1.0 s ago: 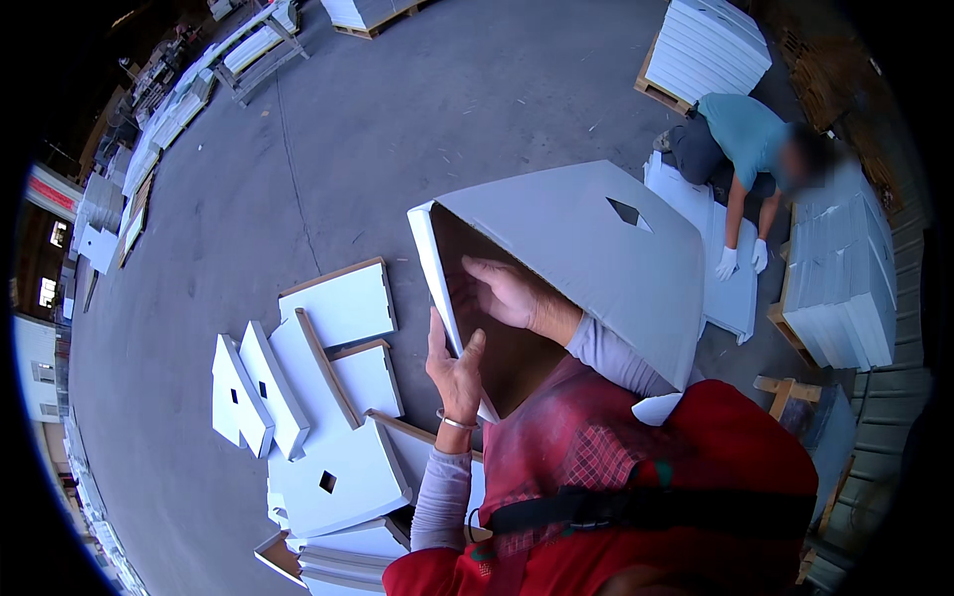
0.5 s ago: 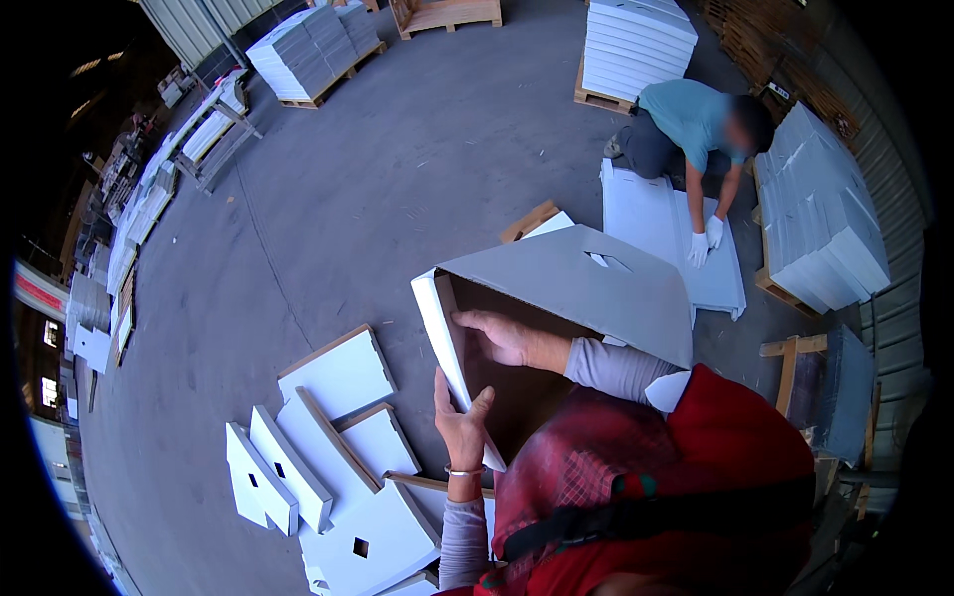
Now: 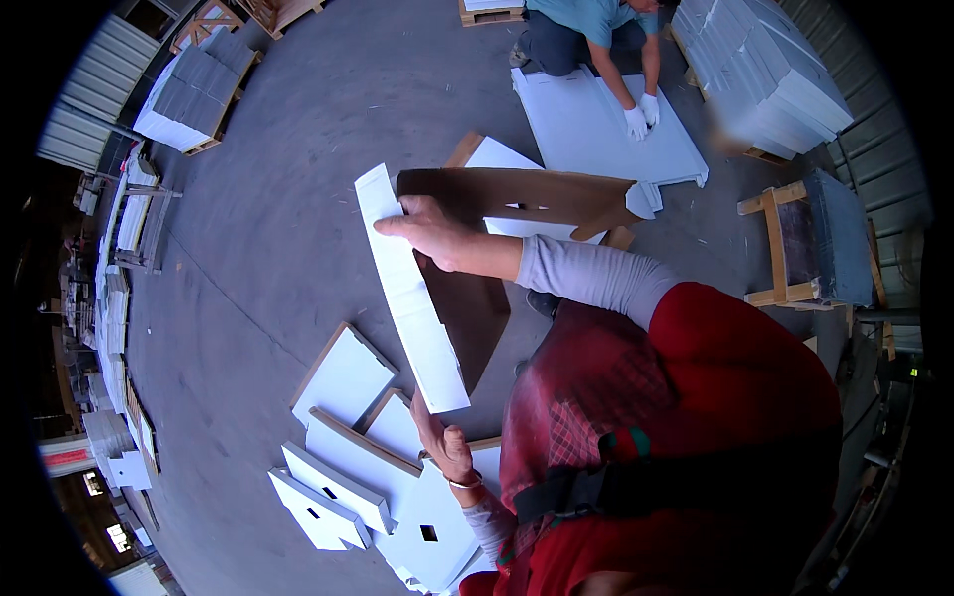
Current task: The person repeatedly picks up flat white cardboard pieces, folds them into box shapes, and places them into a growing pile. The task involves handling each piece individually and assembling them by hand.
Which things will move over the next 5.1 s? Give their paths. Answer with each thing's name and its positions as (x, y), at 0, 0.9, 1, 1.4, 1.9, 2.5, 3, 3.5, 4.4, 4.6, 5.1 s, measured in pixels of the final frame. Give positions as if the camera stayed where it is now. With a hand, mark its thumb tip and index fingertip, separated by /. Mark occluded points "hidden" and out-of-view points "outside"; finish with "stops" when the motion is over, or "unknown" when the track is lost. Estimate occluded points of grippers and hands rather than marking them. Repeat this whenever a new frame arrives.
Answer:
white cardboard box with diamond cutout: (470, 261) (365, 307) (379, 300) (384, 303) (429, 285) (376, 363) (416, 411) (424, 370) (345, 391) (347, 413) (403, 382)
left hand: (450, 422)/(416, 383) (318, 409)/(305, 394) (309, 418)/(298, 400) (319, 433)/(304, 433) (435, 459)/(442, 461) (384, 347)/(379, 343) (448, 343)/(437, 337) (518, 341)/(515, 338) (349, 298)/(366, 296) (328, 311)/(344, 303) (346, 325)/(338, 327)
right hand: (379, 227)/(379, 229) (462, 385)/(406, 358) (474, 366)/(425, 344) (487, 294)/(475, 280) (453, 315)/(456, 319) (456, 418)/(459, 414) (438, 396)/(429, 391) (504, 300)/(513, 294) (486, 327)/(447, 304) (474, 340)/(431, 316) (480, 380)/(435, 329)

